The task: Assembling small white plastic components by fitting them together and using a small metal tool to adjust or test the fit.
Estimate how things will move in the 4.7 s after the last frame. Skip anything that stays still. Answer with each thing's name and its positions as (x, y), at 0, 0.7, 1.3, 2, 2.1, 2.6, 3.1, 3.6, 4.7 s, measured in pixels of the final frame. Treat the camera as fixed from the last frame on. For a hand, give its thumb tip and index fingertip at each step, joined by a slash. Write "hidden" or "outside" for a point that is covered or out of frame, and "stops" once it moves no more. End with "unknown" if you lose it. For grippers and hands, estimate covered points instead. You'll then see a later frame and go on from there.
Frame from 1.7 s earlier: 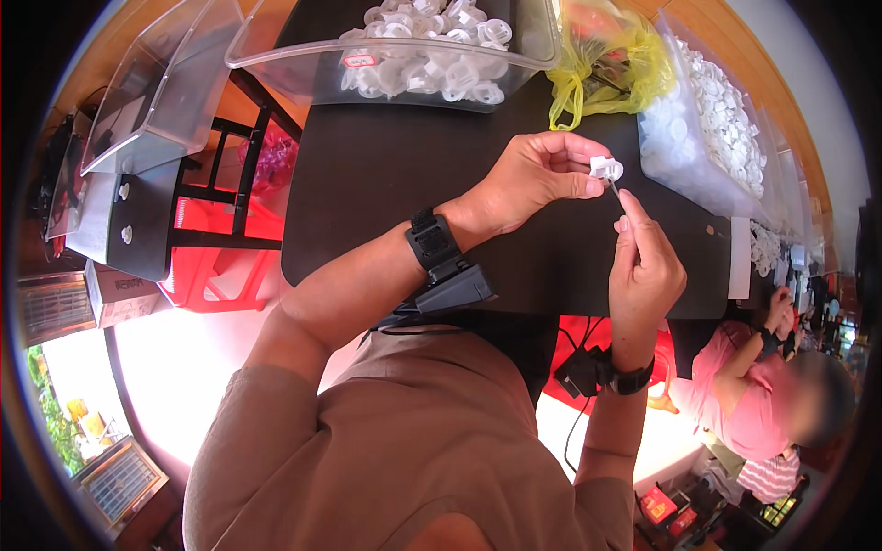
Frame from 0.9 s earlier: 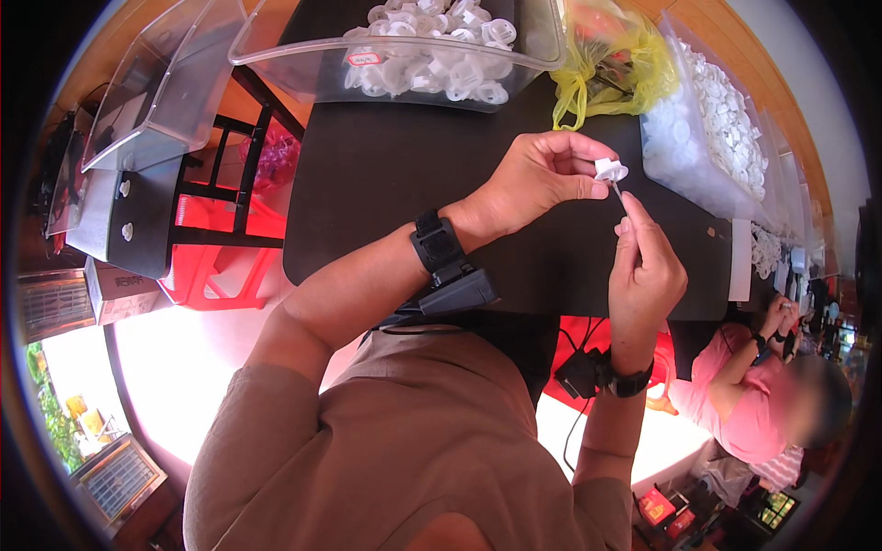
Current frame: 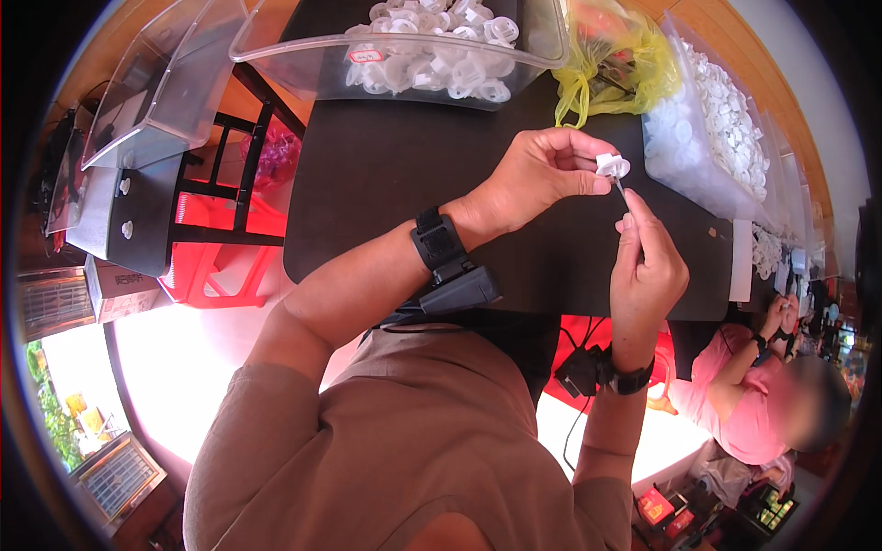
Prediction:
thin metal hand tool: (623, 193) (620, 198) (615, 202) (618, 189) (620, 191) (613, 187) (611, 191) (618, 185) (602, 189)
right hand: (634, 221)/(633, 191) (635, 218)/(630, 193) (631, 219)/(623, 203) (634, 214)/(628, 180) (635, 210)/(628, 180) (631, 213)/(625, 183) (623, 201)/(611, 191) (631, 205)/(627, 183) (619, 214)/(612, 186)

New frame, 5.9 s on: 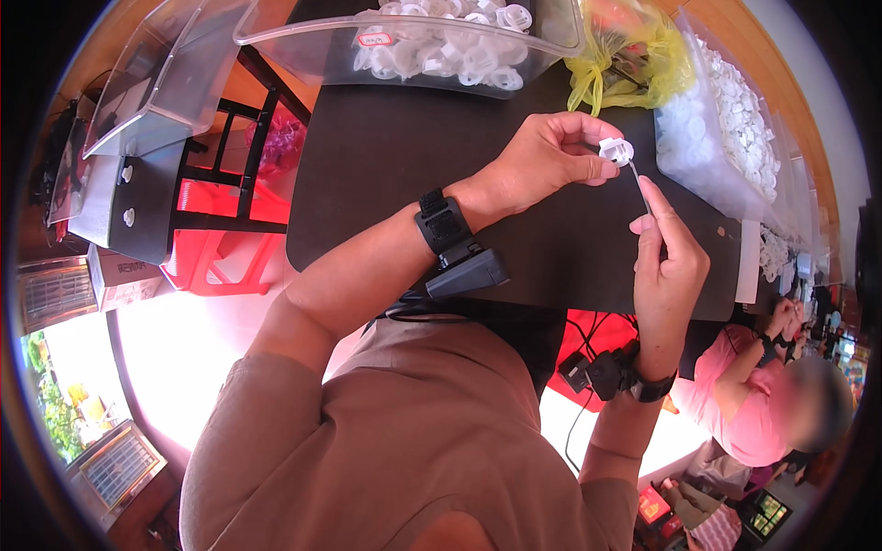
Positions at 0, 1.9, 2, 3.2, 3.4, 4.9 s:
thin metal hand tool: (639, 185) (627, 175) (631, 174) (636, 183) (641, 184) (615, 163)
right hand: (652, 221)/(645, 179) (645, 211)/(632, 174) (649, 212)/(637, 174) (650, 206)/(637, 176) (654, 213)/(641, 180) (643, 204)/(633, 167)

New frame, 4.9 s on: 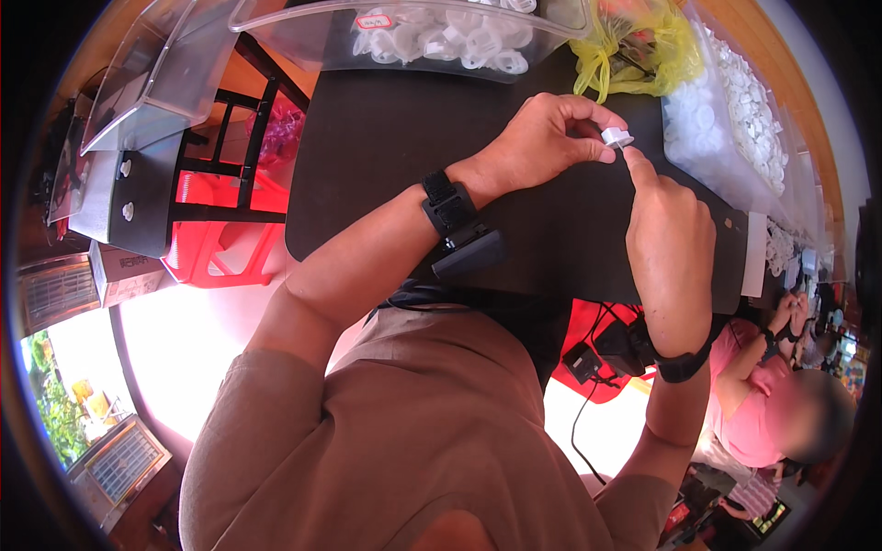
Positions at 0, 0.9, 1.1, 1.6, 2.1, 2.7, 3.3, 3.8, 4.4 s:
thin metal hand tool: (623, 150) (636, 166) (637, 160) (628, 157) (637, 174) (637, 174) (649, 160) (642, 157) (634, 161)
right hand: (651, 193)/(642, 155) (656, 183)/(638, 170) (658, 182)/(644, 159) (659, 193)/(648, 159) (658, 186)/(643, 167) (658, 193)/(643, 176) (676, 205)/(664, 158) (671, 203)/(657, 159) (662, 204)/(649, 165)

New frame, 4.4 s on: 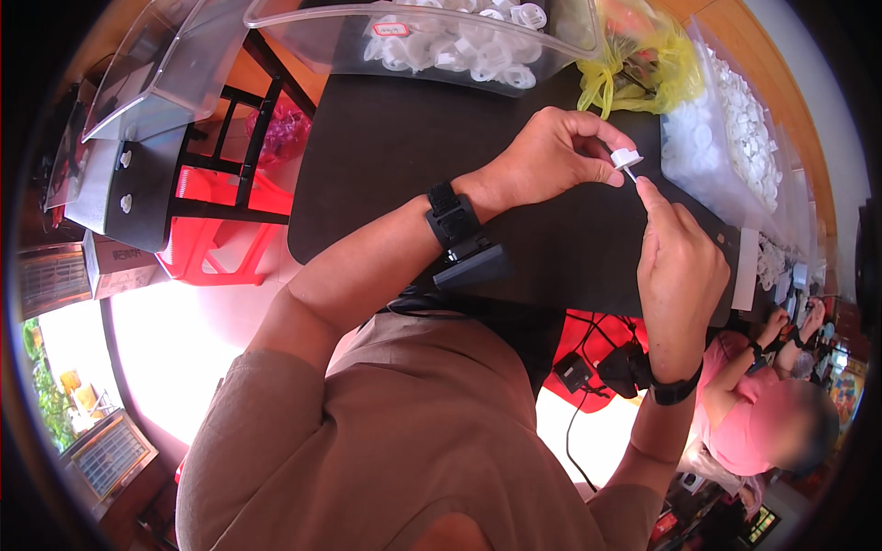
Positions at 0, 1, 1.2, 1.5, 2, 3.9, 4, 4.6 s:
left hand: (619, 180)/(630, 153) (618, 174)/(631, 145) (619, 173)/(630, 145) (615, 179)/(630, 153) (615, 172)/(624, 145) (490, 4)/outside (487, 8)/outside (613, 118)/(651, 83)
right hand: (659, 219)/(648, 181) (671, 224)/(662, 182) (667, 220)/(656, 180) (661, 218)/(650, 181) (659, 217)/(654, 178) (756, 170)/(762, 156) (752, 172)/(758, 157) (751, 160)/(756, 157)

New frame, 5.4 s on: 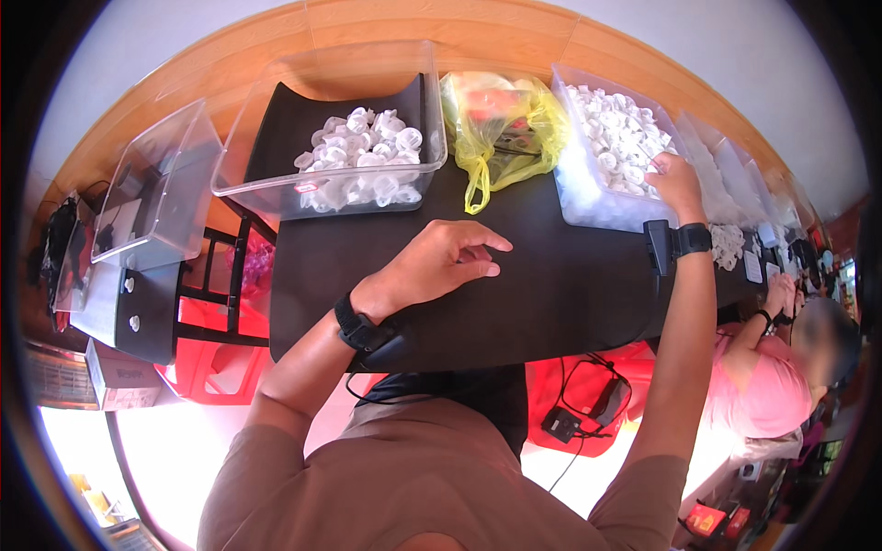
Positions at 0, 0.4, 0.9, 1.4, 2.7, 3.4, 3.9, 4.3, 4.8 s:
thin metal hand tool: hidden (665, 155) (594, 180) hidden (543, 220) (529, 254) stops
small white plastic cap component: hidden hidden (554, 201) (504, 235) stops
left hand: (492, 270)/(506, 249) (490, 270)/(504, 250) (512, 245)/(519, 213) (498, 242)/(507, 210) (501, 248)/(509, 223) stops
right hand: (647, 177)/(652, 166) (655, 169)/(659, 161) (570, 199)/(567, 189) (517, 245)/(522, 225) (522, 236)/(521, 237) (537, 272)/(528, 242) (537, 270)/(527, 243) unknown

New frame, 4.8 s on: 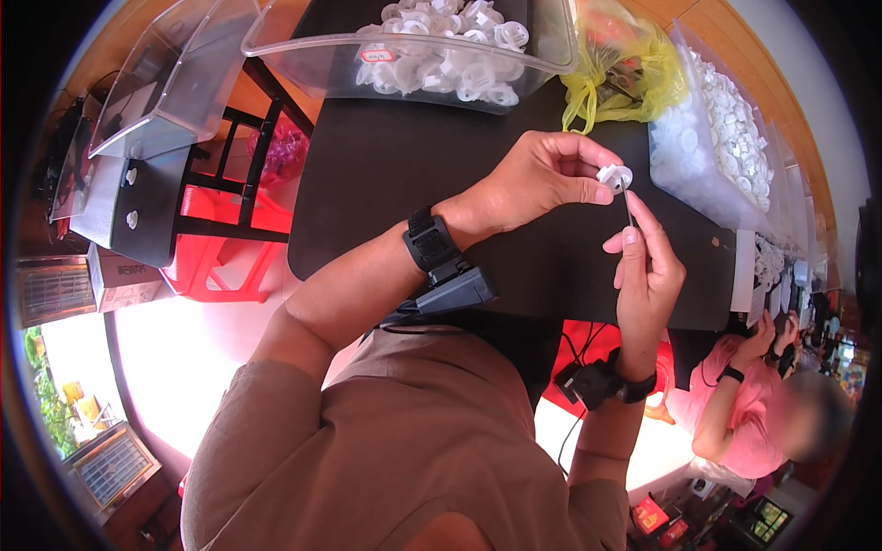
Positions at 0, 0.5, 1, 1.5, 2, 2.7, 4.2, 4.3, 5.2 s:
thin metal hand tool: (628, 211) (626, 215) (635, 200) (629, 200) (631, 193) hidden (632, 206) (636, 207) (625, 206)
small white plastic cap component: (615, 179) (604, 191) (611, 165) (611, 165) (611, 161) (615, 178) (614, 178) (615, 177) hidden
left hand: (608, 195)/(620, 167) (602, 210)/(611, 188) (603, 180)/(612, 152) (604, 179)/(611, 150) (606, 179)/(613, 149) (603, 193)/(618, 167) stops
right hand: (633, 229)/(628, 196) (638, 233)/(622, 204) (643, 224)/(639, 184) (634, 221)/(631, 182) (639, 222)/(638, 182) (624, 189)/(621, 181) (637, 234)/(636, 197) (639, 235)/(637, 198) (633, 231)/(630, 200)

